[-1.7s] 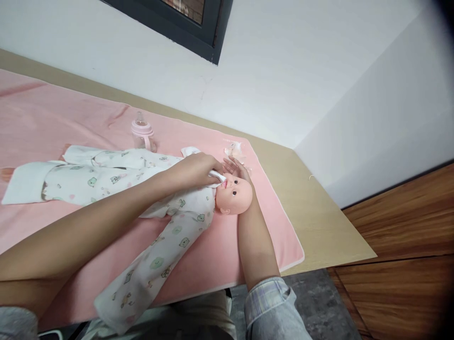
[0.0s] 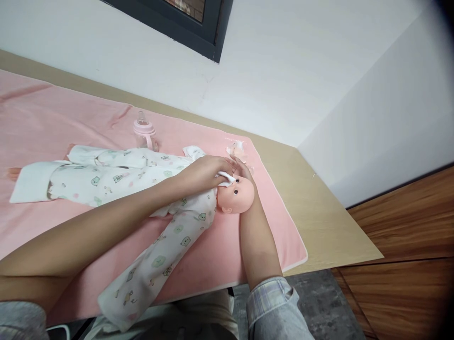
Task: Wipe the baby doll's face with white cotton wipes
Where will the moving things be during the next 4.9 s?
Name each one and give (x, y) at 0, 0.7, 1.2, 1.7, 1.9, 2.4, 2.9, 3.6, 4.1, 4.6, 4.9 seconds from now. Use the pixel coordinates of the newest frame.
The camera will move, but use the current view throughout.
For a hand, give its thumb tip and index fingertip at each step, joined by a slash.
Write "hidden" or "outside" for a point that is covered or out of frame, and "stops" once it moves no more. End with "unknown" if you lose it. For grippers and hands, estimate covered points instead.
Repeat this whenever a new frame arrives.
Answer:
white cotton wipe: (226, 178) (220, 171) (217, 174) (218, 175) (219, 178) (218, 175) (218, 172) (223, 170) (225, 170) stops
left hand: (224, 178)/(229, 183) (223, 171)/(223, 173) (221, 179)/(216, 174) (222, 180)/(214, 182) (220, 183)/(214, 185) (220, 179)/(213, 180) (218, 177)/(221, 180) (222, 174)/(229, 174) (227, 175)/(231, 176) (228, 179)/(227, 182) (226, 177)/(229, 181)

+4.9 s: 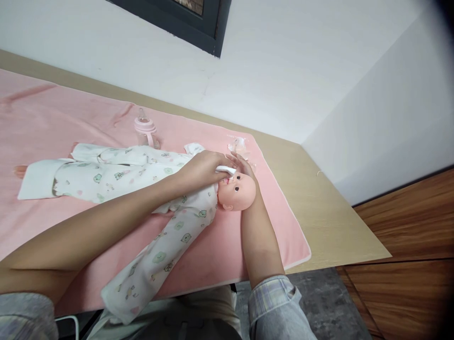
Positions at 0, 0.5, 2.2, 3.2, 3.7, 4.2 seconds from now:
white cotton wipe: (226, 170) (221, 161) (239, 140) (239, 147) stops
baby bottle with pink handles: (145, 129) (145, 129) (145, 129) (143, 130) (146, 126) (173, 119)
clear bottle cap: hidden hidden hidden (251, 166) (251, 167) (263, 154)
left hand: (227, 174)/(230, 177) (227, 165)/(228, 158) (151, 83)/(155, 95) (143, 139)/(144, 120) (155, 133)/(145, 114) (182, 126)/(176, 100)

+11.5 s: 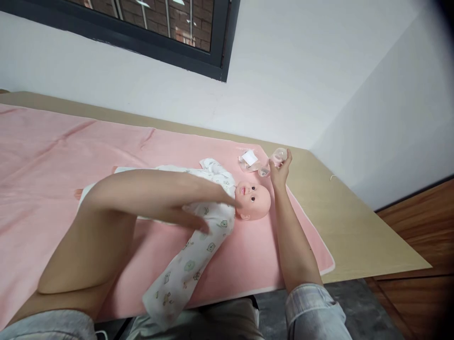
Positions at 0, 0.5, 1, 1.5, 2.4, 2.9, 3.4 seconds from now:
baby bottle with pink handles: (273, 163) (240, 151) (229, 154) (187, 139) (165, 152) stops
clear bottle cap: (281, 154) (255, 131) (251, 136) (276, 154) (263, 177) (262, 176) hidden
left hand: (217, 218)/(240, 204) (238, 167)/(237, 138) (232, 165)/(234, 142) (192, 147)/(190, 129) (177, 155)/(163, 148) (171, 145)/(154, 155) (252, 171)/(252, 165)
right hand: (271, 160)/(287, 150) (242, 147)/(266, 120) (235, 148)/(250, 125) (268, 157)/(277, 153) (260, 180)/(270, 171) (261, 172)/(271, 169) (259, 168)/(254, 170)

